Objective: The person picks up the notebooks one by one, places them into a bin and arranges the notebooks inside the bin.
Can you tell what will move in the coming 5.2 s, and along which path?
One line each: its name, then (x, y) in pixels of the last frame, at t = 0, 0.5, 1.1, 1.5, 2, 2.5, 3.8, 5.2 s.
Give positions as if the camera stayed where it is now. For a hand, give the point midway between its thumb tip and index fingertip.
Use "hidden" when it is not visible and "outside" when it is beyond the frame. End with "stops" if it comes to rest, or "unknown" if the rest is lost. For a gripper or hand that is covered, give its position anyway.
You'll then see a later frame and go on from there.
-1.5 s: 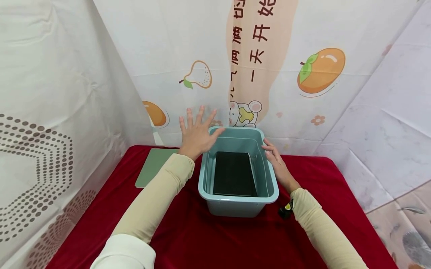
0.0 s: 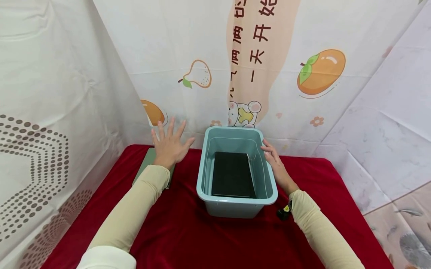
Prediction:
left hand: (186, 129) (177, 133) (167, 141) (164, 146) (159, 150) (153, 154) (144, 167) (144, 174)

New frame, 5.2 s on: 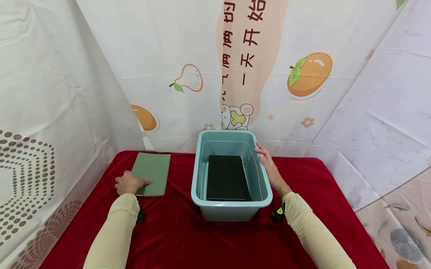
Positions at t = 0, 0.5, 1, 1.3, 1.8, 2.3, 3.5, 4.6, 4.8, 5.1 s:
green notebook: (150, 173) (149, 173) (149, 174) (150, 173) (150, 173) (151, 172) (149, 173) (153, 165) (154, 164) (155, 162)
left hand: (137, 181) (138, 180) (136, 175) (135, 172) (133, 171) (133, 170) (131, 169) (133, 160) (134, 159) (135, 157)

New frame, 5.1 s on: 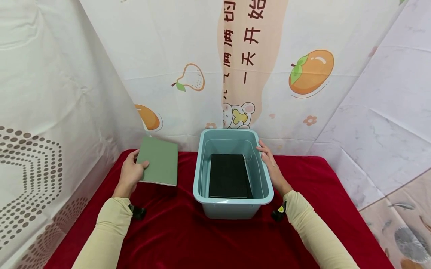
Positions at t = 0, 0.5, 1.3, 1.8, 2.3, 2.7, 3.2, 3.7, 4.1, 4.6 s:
green notebook: (158, 160) (159, 157) (158, 151) (162, 147) (169, 143) (173, 143) (179, 142) (185, 141) (189, 140) (193, 138)
left hand: (139, 155) (140, 153) (138, 145) (141, 141) (147, 137) (152, 136) (157, 135) (164, 134) (168, 133) (172, 132)

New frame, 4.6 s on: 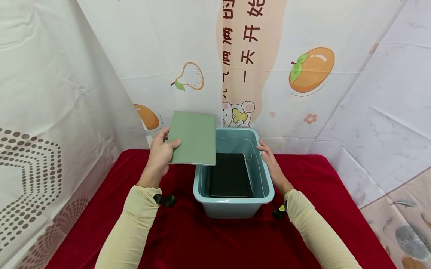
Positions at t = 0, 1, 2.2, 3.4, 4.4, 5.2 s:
green notebook: (193, 137) (202, 143) (215, 139) (224, 140) (229, 143) (231, 147)
left hand: (171, 132) (183, 136) (196, 129) (206, 130) (211, 131) (218, 137)

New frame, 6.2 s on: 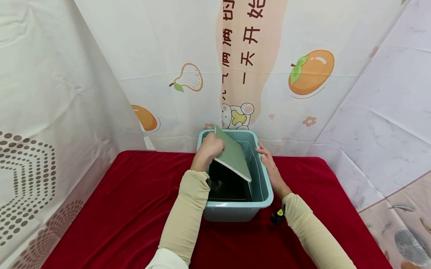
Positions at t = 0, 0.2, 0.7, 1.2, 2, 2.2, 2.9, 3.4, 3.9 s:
green notebook: (231, 153) (231, 154) (232, 159) (233, 163) (235, 166) (235, 166) (232, 167) stops
left hand: (218, 145) (219, 144) (216, 142) (218, 145) (220, 149) (221, 149) (221, 151) (221, 152) (222, 161)

